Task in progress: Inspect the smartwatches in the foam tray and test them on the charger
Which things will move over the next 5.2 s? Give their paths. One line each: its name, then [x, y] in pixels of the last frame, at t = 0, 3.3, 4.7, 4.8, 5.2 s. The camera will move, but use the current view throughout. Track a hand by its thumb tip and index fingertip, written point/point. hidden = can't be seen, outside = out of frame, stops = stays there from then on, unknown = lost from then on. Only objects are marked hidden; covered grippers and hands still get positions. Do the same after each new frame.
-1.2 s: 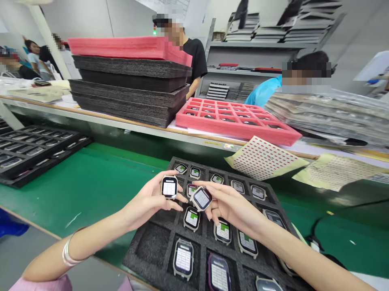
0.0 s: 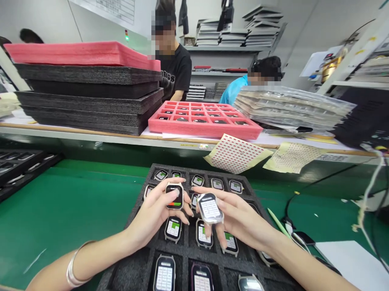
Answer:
silver smartwatch: [174, 196] hidden [191, 208] [190, 207] [189, 204]
silver smartwatch: [210, 209] [221, 203] [224, 215] [223, 215] [218, 215]
right hand: [214, 201]/[194, 187] [221, 211]/[216, 183] [225, 210]/[214, 196] [224, 212]/[213, 197] [219, 226]/[210, 194]

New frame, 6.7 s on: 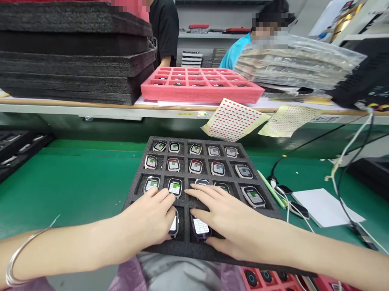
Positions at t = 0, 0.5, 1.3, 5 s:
silver smartwatch: [173, 223] [180, 210] [196, 167] hidden
purple smartwatch: [201, 226] [216, 212] [221, 169] [231, 159]
left hand: [168, 227]/[169, 213] [171, 224]/[184, 202] [195, 183]/[202, 159] unknown
right hand: [209, 234]/[194, 218] [222, 228]/[203, 193] [221, 168]/[214, 159] [232, 166]/[226, 143]

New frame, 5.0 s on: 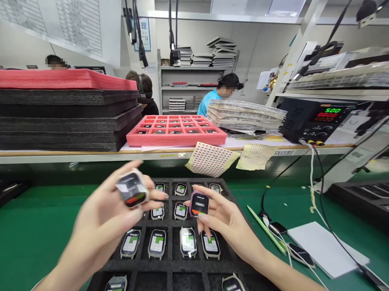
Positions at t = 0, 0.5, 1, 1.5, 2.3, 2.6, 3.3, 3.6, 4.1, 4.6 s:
silver smartwatch: hidden [171, 210] [166, 207] [166, 207] [165, 212] [156, 241] [155, 269] [155, 281] outside outside
purple smartwatch: [199, 204] [204, 206] [199, 208] [199, 211] [196, 215] [188, 260] outside stops
silver smartwatch: [233, 285] [233, 285] [233, 285] [233, 285] [233, 285] [233, 285] [233, 285] [233, 285] outside [203, 238]
right hand: [200, 212]/[195, 187] [200, 203]/[196, 191] [198, 215]/[193, 191] [202, 211]/[193, 192] [194, 231]/[188, 195] [193, 286]/[178, 239] outside/[226, 285] outside/[228, 290] outside/[224, 290] [204, 255]/[193, 221]

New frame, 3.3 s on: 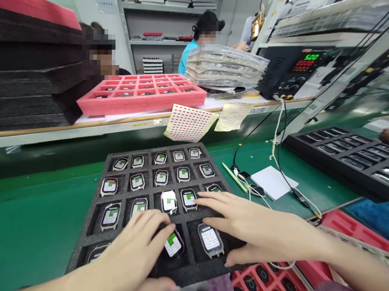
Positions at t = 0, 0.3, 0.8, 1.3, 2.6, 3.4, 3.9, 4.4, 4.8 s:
silver smartwatch: [135, 232] [136, 241] [138, 256] stops
silver smartwatch: [210, 240] [210, 240] [206, 242] [177, 197] [178, 212] hidden hidden [237, 170] [197, 181]
left hand: [169, 271]/[174, 228] [186, 280]/[183, 240] [164, 202]/[170, 193] [177, 212]/[175, 176] [162, 210]/[148, 176] [115, 158]/[100, 148] [110, 157]/[116, 156] [111, 159]/[116, 157] [111, 161]/[115, 158]
right hand: [228, 263]/[204, 225] [226, 257]/[205, 227] [218, 247]/[201, 229] [183, 210]/[171, 183] [179, 233]/[173, 192] unknown

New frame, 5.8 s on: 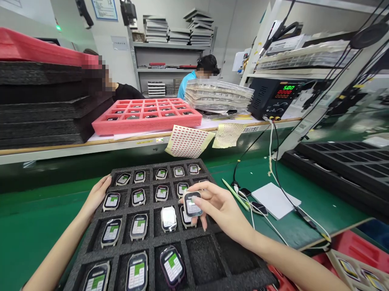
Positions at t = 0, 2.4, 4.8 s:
silver smartwatch: [193, 204] outside outside
black foam tray of smartwatches: [167, 219] outside outside
black charger with white cable: [244, 192] [244, 192] [128, 191]
right hand: [193, 197]/[188, 191] [43, 247]/[50, 214] [135, 209]/[140, 211]

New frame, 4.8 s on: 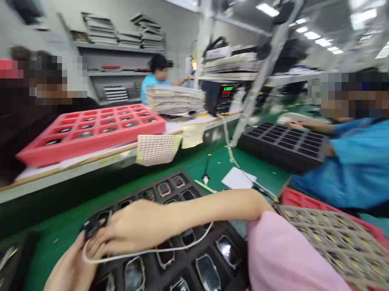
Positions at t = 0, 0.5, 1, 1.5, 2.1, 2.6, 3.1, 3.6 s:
silver smartwatch with dark screen: hidden [89, 217] [92, 217] [81, 247] [82, 249] [84, 249] [84, 249] [80, 249]
black charger with white cable: [91, 229] [110, 232] [107, 235] hidden hidden hidden hidden hidden
right hand: [105, 247]/[112, 246] [98, 222]/[101, 214] [105, 222]/[99, 209] [106, 247]/[92, 242] [104, 258]/[89, 244] [104, 259]/[89, 243] stops

